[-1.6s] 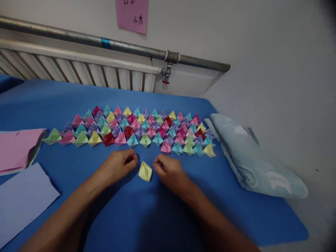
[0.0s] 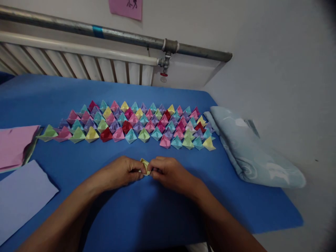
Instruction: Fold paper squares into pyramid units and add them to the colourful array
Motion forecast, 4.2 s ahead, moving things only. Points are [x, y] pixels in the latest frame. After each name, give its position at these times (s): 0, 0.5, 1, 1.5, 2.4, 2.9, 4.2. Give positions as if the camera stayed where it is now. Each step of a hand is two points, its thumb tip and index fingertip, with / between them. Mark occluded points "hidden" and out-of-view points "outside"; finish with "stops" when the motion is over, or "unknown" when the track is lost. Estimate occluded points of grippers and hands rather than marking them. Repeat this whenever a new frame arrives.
yellow folded paper unit: [145, 167] [145, 166] [144, 166] [147, 162] [149, 155] [153, 143] [153, 143]
left hand: [142, 175]/[143, 179] [136, 157]/[133, 158] [137, 154]/[134, 157] [137, 154]/[136, 157] [138, 155]/[135, 159] [139, 156]/[137, 161] [146, 155]/[149, 146]
right hand: [155, 172]/[149, 176] [162, 164]/[157, 167] [151, 180]/[148, 177] [152, 171]/[154, 177] [155, 162]/[153, 167] [157, 150]/[154, 152] [170, 147]/[167, 148]

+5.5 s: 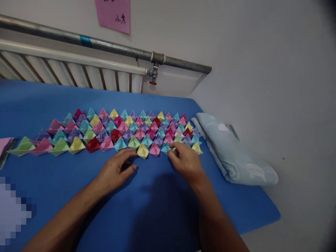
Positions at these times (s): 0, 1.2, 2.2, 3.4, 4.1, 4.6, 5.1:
left hand: [136, 164]/[139, 155] [136, 164]/[139, 155] [132, 160]/[136, 157] [120, 156]/[121, 159] [119, 152]/[119, 150] [118, 150]/[120, 149] [120, 149]/[121, 148]
right hand: [171, 151]/[169, 147] [171, 151]/[167, 153] [142, 205]/[135, 208] [141, 204]/[135, 210] stops

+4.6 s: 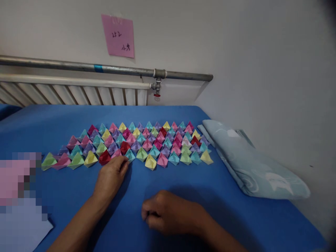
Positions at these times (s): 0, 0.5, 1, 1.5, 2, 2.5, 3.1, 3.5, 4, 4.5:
left hand: [127, 162]/[129, 161] [129, 161]/[130, 160] [94, 152]/[95, 150] [109, 159]/[111, 158] [103, 161]/[103, 160] [101, 160]/[103, 160] [111, 159]/[113, 158] [114, 159]/[115, 161] [115, 160]/[115, 160] [120, 160]/[125, 161]

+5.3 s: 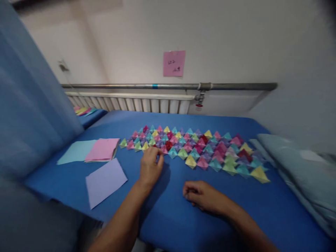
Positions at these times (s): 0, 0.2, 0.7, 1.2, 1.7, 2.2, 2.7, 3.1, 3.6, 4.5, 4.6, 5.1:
lavender paper square: [105, 182] [105, 182] [102, 183] [165, 208] [164, 229] [166, 236] [175, 242] [168, 231] [169, 224] [180, 220] [179, 219] [173, 216]
left hand: [158, 154]/[161, 156] [135, 174]/[137, 170] [118, 180]/[121, 179] [154, 235]/[163, 244] [143, 246]/outside [138, 240]/[148, 239] [152, 219]/[149, 224] [157, 214]/[152, 210] [152, 211]/[149, 204] [179, 234]/[186, 235] [176, 233]/[183, 233] [176, 240]/[181, 232]
right hand: [187, 196]/[185, 198] [188, 197]/[186, 200] [185, 196]/[185, 200] [211, 219]/[196, 200] [203, 241]/[188, 237] outside [195, 211]/[193, 216] [188, 225]/[185, 215] [199, 234]/[191, 218] [203, 238]/[197, 225] [209, 240]/[202, 230] [201, 240]/[196, 240]

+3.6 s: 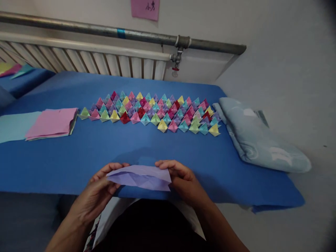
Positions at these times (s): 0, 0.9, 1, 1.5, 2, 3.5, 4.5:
lavender paper square: [141, 178] [154, 173] [154, 172] [148, 171] [147, 168] [163, 187] [164, 179]
left hand: [122, 171]/[120, 166] [150, 183]/[156, 182] [147, 183]/[153, 182] [148, 188]/[152, 181] [148, 181]/[147, 181] [149, 193]/[153, 192] [154, 190]/[158, 185]
right hand: [165, 179]/[160, 169] [169, 181]/[165, 173] [173, 181]/[169, 176] [168, 182]/[164, 183] [168, 178]/[169, 181] [165, 193]/[161, 171] [181, 187]/[174, 185]

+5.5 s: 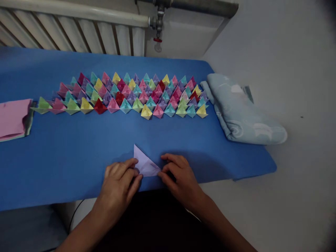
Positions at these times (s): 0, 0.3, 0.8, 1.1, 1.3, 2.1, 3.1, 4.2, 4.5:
lavender paper square: [145, 165] [145, 164] [144, 165] [144, 164] [144, 165] [141, 164] [133, 173] [150, 186] [146, 168]
left hand: [139, 174]/[139, 175] [139, 174]/[138, 176] [137, 172]/[136, 172] [134, 173]/[137, 168] [134, 173]/[134, 168] [133, 176]/[133, 171] [121, 175]/[122, 181] [133, 185]/[132, 191] [139, 170]/[136, 150]
right hand: [161, 171]/[163, 175] [161, 170]/[163, 175] [163, 171]/[165, 170] [159, 170]/[156, 160] [155, 171]/[149, 156] [152, 169]/[154, 173] [154, 179]/[145, 184] [146, 182]/[137, 167] [148, 157]/[144, 158]

